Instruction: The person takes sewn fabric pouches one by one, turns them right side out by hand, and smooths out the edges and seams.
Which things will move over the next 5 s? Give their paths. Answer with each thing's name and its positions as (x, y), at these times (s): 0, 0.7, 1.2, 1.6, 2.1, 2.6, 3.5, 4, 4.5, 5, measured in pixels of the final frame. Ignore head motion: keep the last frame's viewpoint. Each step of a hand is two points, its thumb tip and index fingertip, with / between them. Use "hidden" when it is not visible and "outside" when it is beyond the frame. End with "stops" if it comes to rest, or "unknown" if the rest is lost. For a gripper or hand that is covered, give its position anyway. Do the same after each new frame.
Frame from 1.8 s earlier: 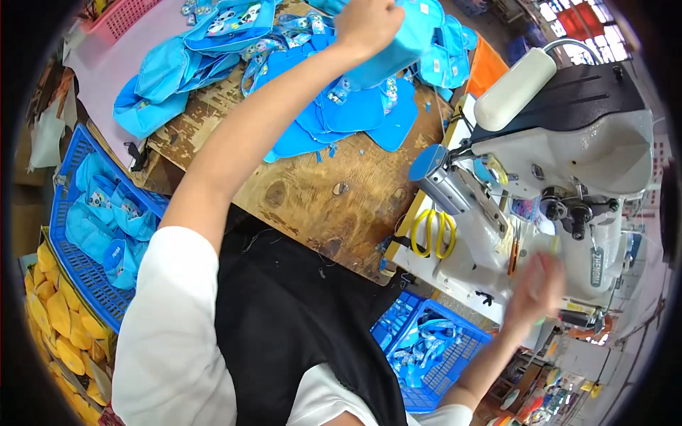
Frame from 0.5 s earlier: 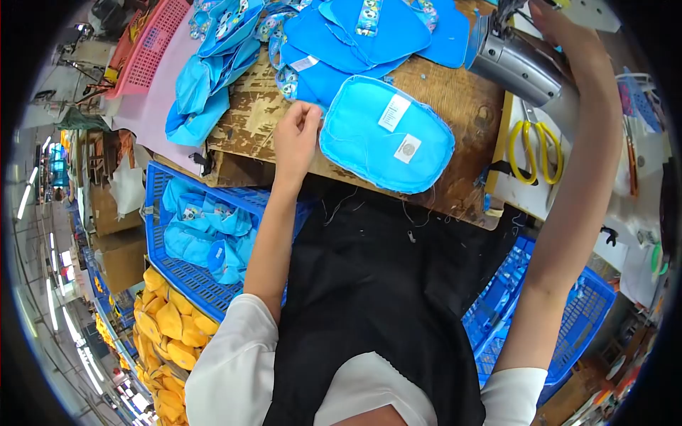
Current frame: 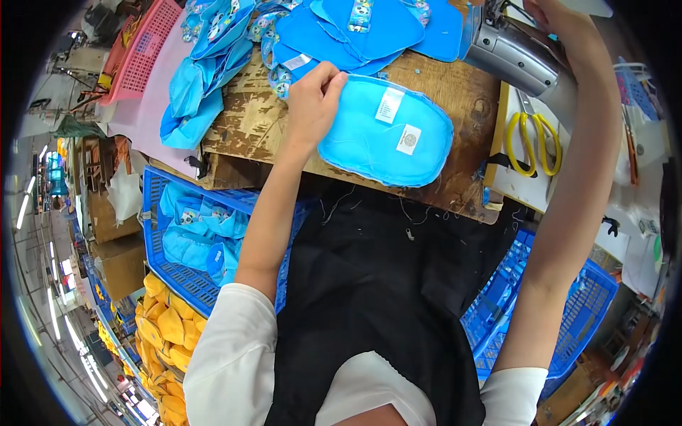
inside-out light blue pouch with labels: (386, 131) outside outside stops
light blue pouch body with panda print: (225, 27) (225, 27) (225, 27) (225, 27) (225, 27) (225, 27) (342, 124) (370, 135) (359, 174) (395, 173)
blue fabric panel with patterned strap: (370, 23) (370, 23) (370, 23) (360, 6) (377, 15) (457, 116) (465, 123) (463, 132) (431, 129) (441, 124)
left hand: (342, 78)/(337, 88) outside (412, 84)/(419, 76) (380, 39)/(382, 24) (390, 77)/(402, 64) (351, 87)/(358, 70) (298, 108)/(304, 105) (361, 139)/(360, 124) (344, 222)/(354, 213) (403, 181)/(411, 175)
right hand: outside/(523, 10) outside/(517, 6) outside outside (421, 118)/(439, 84) (453, 166)/(448, 153) (463, 155)/(449, 151) (439, 157)/(423, 152) (455, 167)/(454, 153) (473, 193)/(472, 178)

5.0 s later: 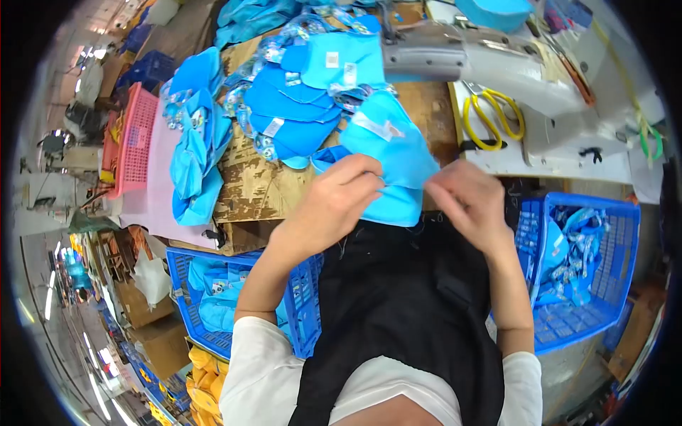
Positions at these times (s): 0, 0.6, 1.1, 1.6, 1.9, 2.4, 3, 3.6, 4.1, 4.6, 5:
light blue pouch body with panda print: (375, 194) (381, 195) (393, 228) (399, 221) (399, 230) (413, 220) (414, 211) (415, 209) (405, 208) (359, 116) (368, 92)
blue fabric panel with patterned strap: (389, 141) (378, 112) (369, 171) (392, 165) (401, 180) (413, 167) (417, 166) (411, 163) (404, 158) (376, 60) (339, 71)
left hand: (375, 197)/(379, 190) (383, 224)/(382, 217) (358, 221)/(359, 217) (380, 204)/(379, 200) (380, 219)/(376, 210) (382, 201)/(378, 196) (382, 192)/(380, 185) (382, 190)/(379, 181) (378, 180)/(373, 167) (349, 52)/(351, 34) outside
right hand: (437, 185)/(431, 173) (402, 148)/(393, 127) (408, 179)/(392, 168) (420, 211)/(417, 202) (433, 213)/(435, 205) (440, 201)/(444, 198) (446, 193)/(450, 189) (447, 195)/(452, 193) (441, 197)/(448, 185) (395, 108)/(418, 100) (402, 65)/(428, 64)

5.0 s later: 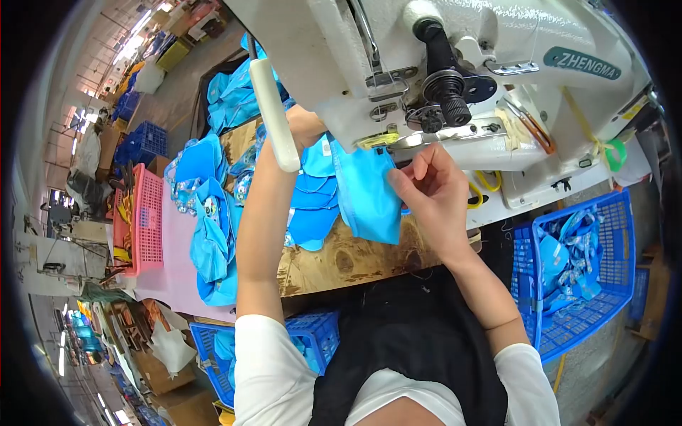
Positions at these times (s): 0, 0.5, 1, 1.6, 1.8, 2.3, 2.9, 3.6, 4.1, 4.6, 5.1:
light blue pouch body with panda print: (369, 194) (369, 189) (368, 193) (368, 193) (368, 193) (368, 193) (358, 189) (353, 174) (363, 168) (362, 166) (356, 163)
blue fabric panel with patterned strap: (342, 176) (405, 199) (409, 212) (409, 212) (409, 212) (409, 212) (399, 208) (386, 184) (394, 183) (388, 178) (383, 161)
left hand: (347, 82)/(361, 69) (327, 134)/(322, 121) (308, 384)/(295, 398) (382, 416)/outside outside unknown
right hand: (395, 180)/(414, 179) (411, 126)/(424, 133) (404, 128)/(423, 132) (406, 115)/(413, 124) (406, 113)/(416, 122) (408, 101)/(420, 109) (430, 195)/(435, 193) (360, 207)/(381, 220) (364, 206)/(378, 220) (366, 191)/(368, 221) (371, 195)/(374, 221)

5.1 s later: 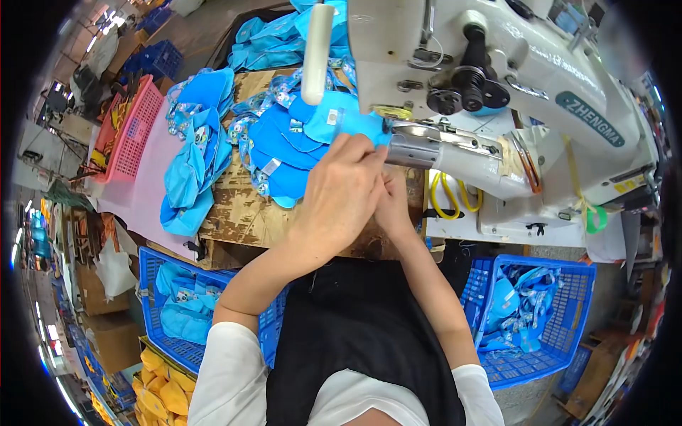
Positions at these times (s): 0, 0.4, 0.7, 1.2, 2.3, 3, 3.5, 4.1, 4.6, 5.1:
light blue pouch body with panda print: (360, 133) (360, 131) (360, 149) (372, 147) (347, 147) (348, 139) (349, 134) (340, 132) (350, 127) (348, 122)
blue fabric panel with patterned strap: (385, 142) (385, 146) (380, 199) (383, 211) (378, 181) (376, 184) (375, 188) (390, 164) (386, 155) (387, 147)
left hand: (371, 173)/(383, 153) (379, 175)/(392, 148) (351, 203)/(359, 173) (363, 205)/(381, 190) (323, 175)/(328, 149) (338, 174)/(358, 158) (344, 178)/(366, 152) (373, 170)/(388, 143) (374, 165)/(385, 148) (375, 155)/(385, 142)
right hand: (362, 168)/(356, 193) (383, 164)/(379, 191) (389, 182)/(389, 206) (383, 196)/(383, 221) (388, 210)/(380, 197) (357, 200)/(367, 207) (351, 208)/(360, 217) (347, 197)/(357, 208) (354, 188)/(361, 201) (359, 183)/(362, 195)

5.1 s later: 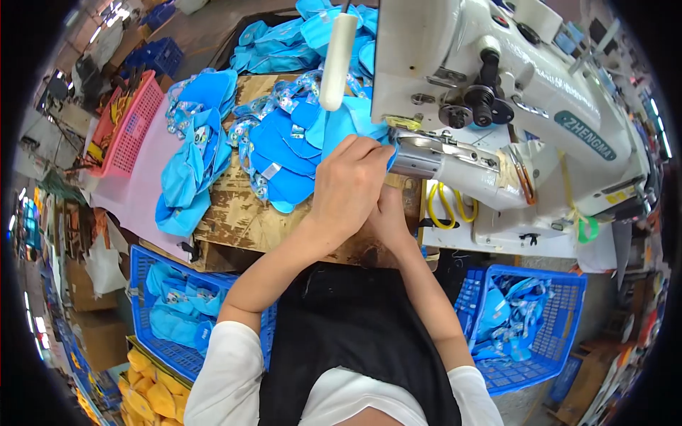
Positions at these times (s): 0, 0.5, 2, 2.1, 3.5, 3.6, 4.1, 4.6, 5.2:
light blue pouch body with panda print: (355, 130) (347, 137) (373, 147) (373, 146) (361, 150) (362, 150) (343, 151) (340, 153) (368, 146)
blue fabric panel with patterned strap: (390, 157) (389, 163) (388, 171) (390, 173) (364, 200) (372, 191) (360, 178) (363, 180) (376, 182)
left hand: (381, 163)/(391, 152) (371, 174)/(385, 159) (378, 183)/(388, 167) (383, 183)/(394, 166) (325, 188)/(331, 165) (331, 201)/(338, 177) (333, 216)/(338, 190) (331, 203)/(325, 186) (370, 191)/(388, 168)
right hand: (360, 191)/(363, 203) (365, 181)/(353, 201) (384, 186)/(381, 194) (385, 186)/(383, 191) (386, 247)/(384, 250) (361, 216)/(351, 216) (321, 193)/(327, 197) (327, 194)/(331, 188) (373, 192)/(380, 197)

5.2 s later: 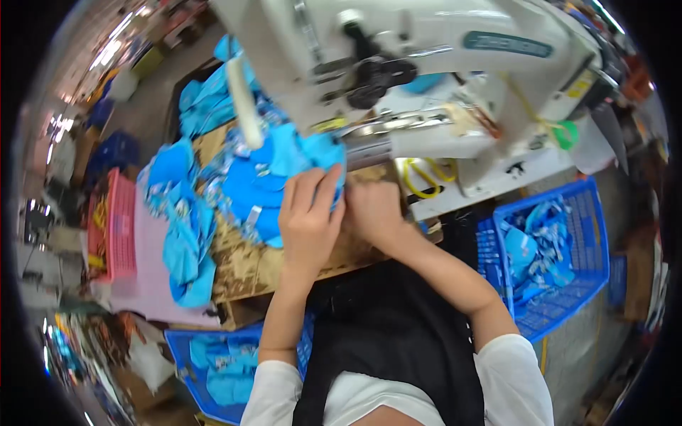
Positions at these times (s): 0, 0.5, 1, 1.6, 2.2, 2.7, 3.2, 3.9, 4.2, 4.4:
blue fabric panel with patterned strap: (340, 186) (344, 167) (341, 169) (340, 200) (350, 221) (351, 205) (353, 208) (353, 202) (336, 207) (341, 197)
left hand: (335, 197)/(340, 170) (331, 187)/(339, 164) (331, 181)/(335, 162) (326, 177)/(330, 160) (340, 184)/(346, 159) (336, 189)/(336, 160) (336, 183)/(339, 158) (336, 205)/(334, 179) (316, 221)/(313, 203) (320, 206)/(322, 195)
right hand: (344, 195)/(352, 197) (331, 184)/(334, 211) (334, 176)/(330, 207) (339, 178)/(346, 208) (341, 198)/(347, 221) (348, 182)/(350, 210) (345, 181)/(348, 206) (349, 184)/(361, 208) (327, 194)/(345, 210) (334, 195)/(349, 215)

